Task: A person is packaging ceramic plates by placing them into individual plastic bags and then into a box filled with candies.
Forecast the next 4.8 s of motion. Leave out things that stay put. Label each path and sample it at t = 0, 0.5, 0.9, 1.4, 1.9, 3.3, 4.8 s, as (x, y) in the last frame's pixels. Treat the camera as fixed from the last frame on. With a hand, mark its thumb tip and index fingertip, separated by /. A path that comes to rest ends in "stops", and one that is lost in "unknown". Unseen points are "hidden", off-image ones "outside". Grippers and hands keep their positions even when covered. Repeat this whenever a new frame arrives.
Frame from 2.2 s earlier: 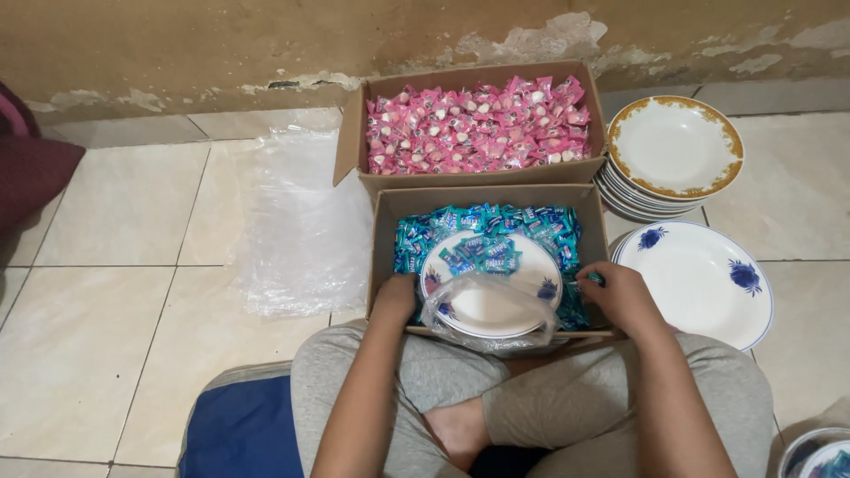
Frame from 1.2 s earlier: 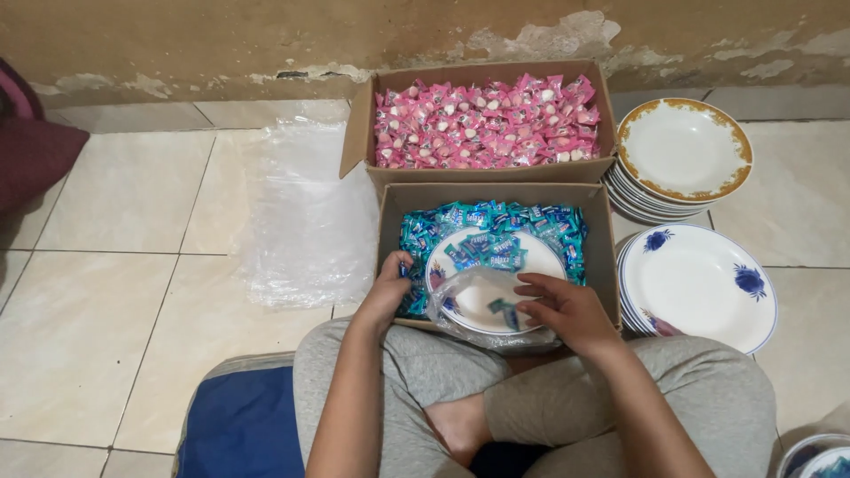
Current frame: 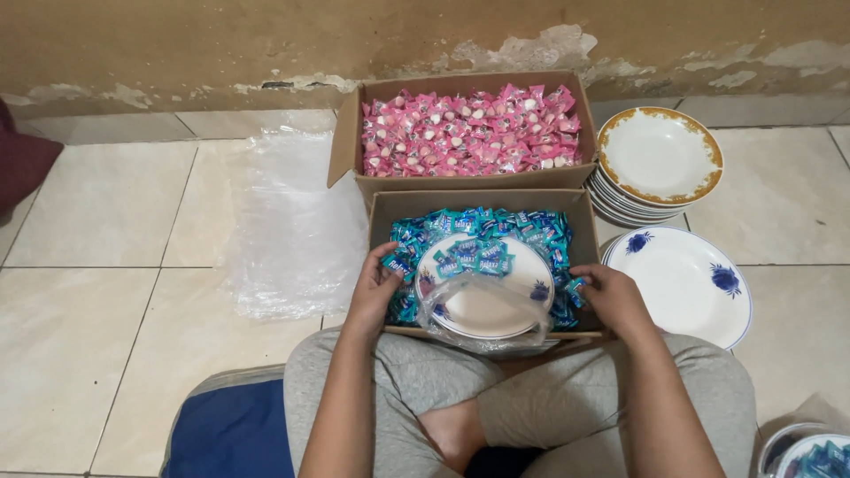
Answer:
teal wrapped candies: (396, 264) (486, 317) hidden hidden hidden hidden hidden
teal wrapped candies: (575, 288) (574, 282) (566, 279) (566, 274) (508, 306) hidden hidden
left hand: (402, 276)/(394, 244) (488, 324)/(492, 302) (421, 284)/(417, 266) (402, 283)/(407, 259) (396, 278)/(394, 254) (407, 278)/(404, 254) (395, 270)/(401, 262)
right hand: (580, 293)/(569, 275) (569, 289)/(566, 276) (566, 286)/(562, 274) (569, 282)/(565, 267) (522, 301)/(509, 276) (569, 294)/(569, 285) (567, 292)/(567, 282)

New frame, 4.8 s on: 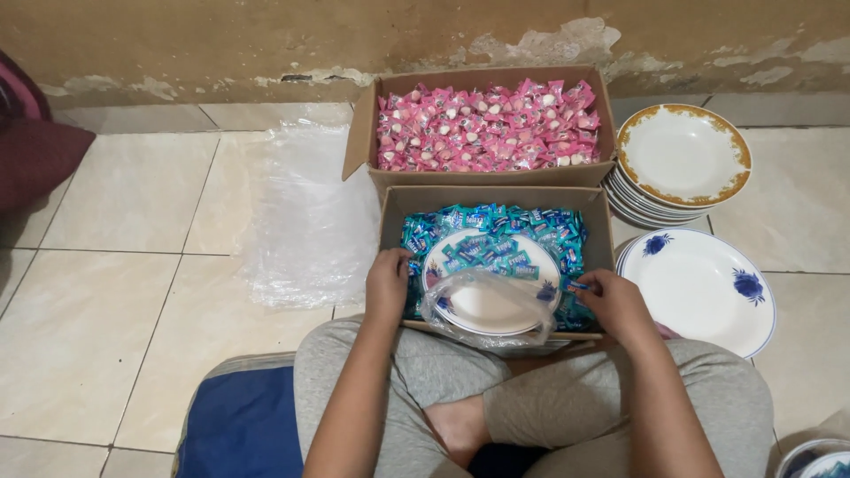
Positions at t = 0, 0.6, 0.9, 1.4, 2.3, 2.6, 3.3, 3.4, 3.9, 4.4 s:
teal wrapped candies: (410, 268) (395, 260) (397, 260) (397, 258) (436, 286) hidden hidden hidden hidden hidden
teal wrapped candies: (575, 284) (488, 304) hidden hidden hidden hidden hidden hidden hidden hidden
teal wrapped candies: hidden hidden hidden hidden (579, 279) (574, 279) (576, 272) (575, 270) (533, 289) hidden
left hand: (405, 268)/(410, 260) (406, 263)/(406, 252) (406, 263)/(405, 253) (404, 262)/(404, 252) (449, 283)/(456, 277) (420, 236)/(432, 222) (411, 263)/(408, 263) (412, 260)/(409, 258) (415, 249)/(411, 239) (406, 254)/(403, 239)
right hand: (579, 296)/(580, 285) (526, 296)/(519, 284) (573, 282)/(568, 277) (575, 298)/(567, 291) (579, 288)/(571, 274) (574, 289)/(566, 275) (575, 279)/(565, 266) (574, 278)/(567, 263) (537, 290)/(529, 277) (571, 279)/(566, 267)

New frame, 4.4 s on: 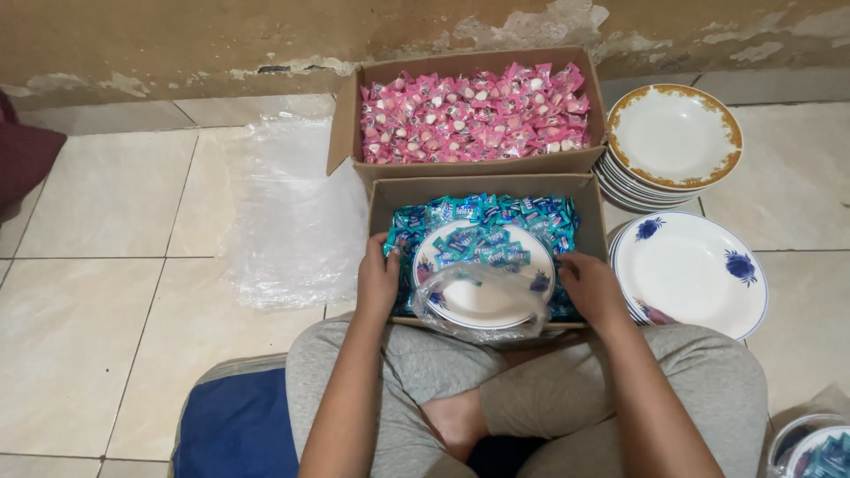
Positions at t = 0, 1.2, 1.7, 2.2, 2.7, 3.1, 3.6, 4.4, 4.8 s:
teal wrapped candies: (392, 246) (475, 304) hidden hidden hidden hidden hidden hidden hidden
teal wrapped candies: hidden (578, 269) (582, 266) (583, 264) (524, 296) (484, 297) (478, 291) stops
teal wrapped candies: hidden hidden hidden hidden (404, 250) (399, 251) (403, 251) (398, 253) (478, 300)
left hand: (395, 252)/(391, 237) (480, 310)/(481, 296) (480, 216)/(492, 202) (462, 218)/(463, 207) (415, 252)/(409, 245) (409, 250)/(404, 242) (415, 254)/(409, 246) (410, 255)/(404, 246) (490, 316)/(484, 301)
right hand: (562, 271)/(557, 259) (577, 277)/(572, 263) (579, 271)/(569, 258) (582, 267)/(571, 255) (526, 295)/(517, 283) (506, 305)/(497, 291) (505, 231)/(496, 213) (540, 222)/(535, 207) (561, 209)/(558, 192)

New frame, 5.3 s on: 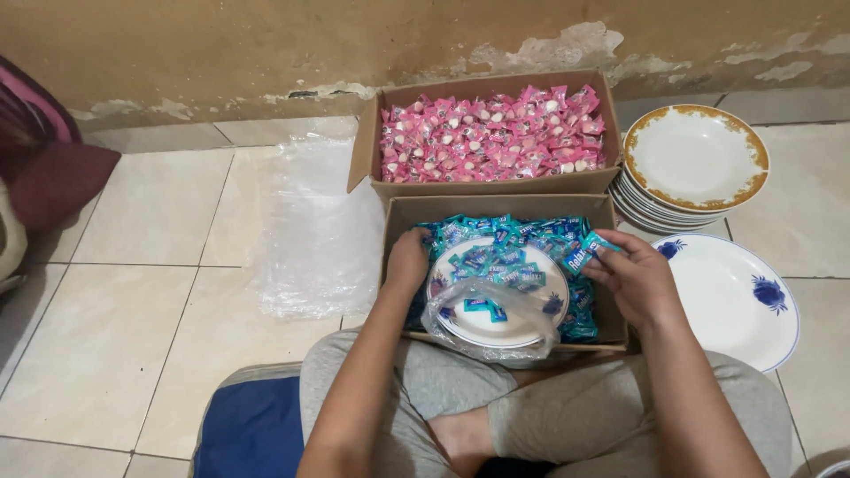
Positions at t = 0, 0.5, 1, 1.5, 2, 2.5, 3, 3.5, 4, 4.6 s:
teal wrapped candies: (587, 251) (579, 252) (512, 294) (494, 301) (476, 307) stops
teal wrapped candies: hidden hidden (405, 270) (406, 277) (398, 276) (401, 273) (467, 312) hidden hidden hidden
teal wrapped candies: hidden hidden hidden hidden hidden hidden (590, 299) (584, 300) (588, 297) (514, 311)
left hand: (419, 244)/(427, 233) (430, 263)/(425, 248) (422, 268)/(411, 264) (419, 275)/(414, 270) (400, 275)/(408, 265) (399, 273)/(408, 261) (468, 324)/(483, 303) (407, 274)/(411, 254) (418, 294)/(418, 292) (413, 272)/(412, 255)
right hand: (601, 251)/(598, 231) (590, 251)/(586, 232) (533, 294)/(522, 273) (456, 332)/(472, 295) (578, 266)/(573, 271) (567, 322)/(577, 322) (583, 306)/(591, 300) (576, 306)/(582, 300) (580, 304)/(586, 295) (511, 322)/(502, 308)

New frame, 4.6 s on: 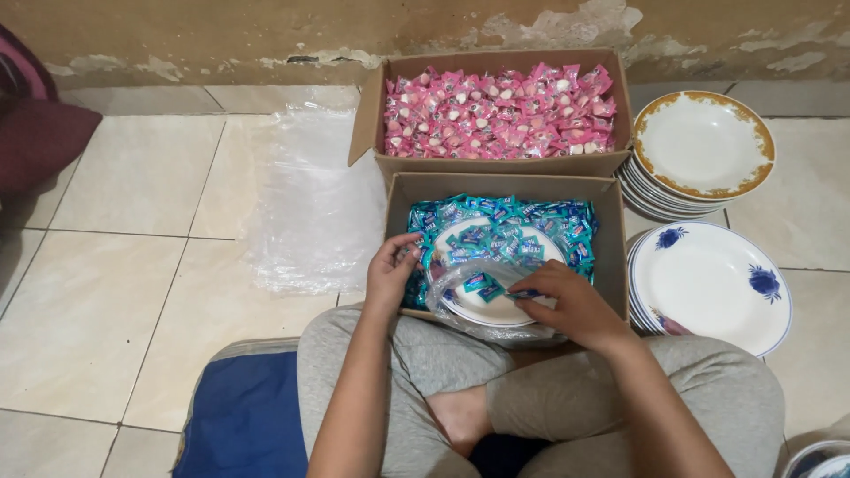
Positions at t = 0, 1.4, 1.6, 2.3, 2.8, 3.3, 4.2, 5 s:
teal wrapped candies: (409, 252) (492, 311) hidden hidden hidden hidden hidden hidden
teal wrapped candies: hidden (589, 261) (589, 263) (589, 263) (590, 261) (518, 300) hidden hidden
left hand: (419, 253)/(418, 236) (488, 316)/(499, 313) (494, 320)/(501, 323) (423, 280)/(423, 284) (417, 272)/(423, 275) (411, 263)/(413, 249) stops
right hand: (521, 305)/(512, 291) (594, 274)/(581, 259) (593, 276)/(580, 261) (594, 275)/(578, 265) (593, 270)/(578, 260) (524, 302)/(505, 289) (570, 251)/(562, 244) (589, 281)/(584, 271)

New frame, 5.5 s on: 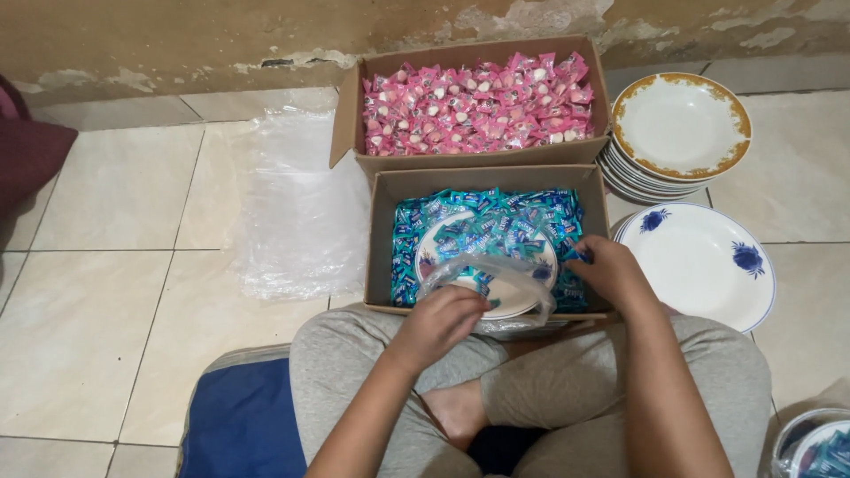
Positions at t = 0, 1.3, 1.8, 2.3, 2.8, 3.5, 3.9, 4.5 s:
teal wrapped candies: (579, 255) (560, 251) (508, 272) hidden hidden hidden hidden hidden
teal wrapped candies: hidden hidden (398, 266) (392, 265) (391, 265) (498, 300) hidden hidden
left hand: (482, 313)/(488, 305) (395, 269)/(404, 252) (400, 261)/(402, 259) (397, 257)/(398, 252) (395, 258)/(399, 252) (487, 302)/(503, 286) (415, 257)/(419, 245) (399, 267)/(411, 246)
right hand: (572, 266)/(578, 255) (557, 259)/(548, 243) (509, 279)/(496, 267) (554, 293)/(544, 262) (578, 264)/(569, 248) stops

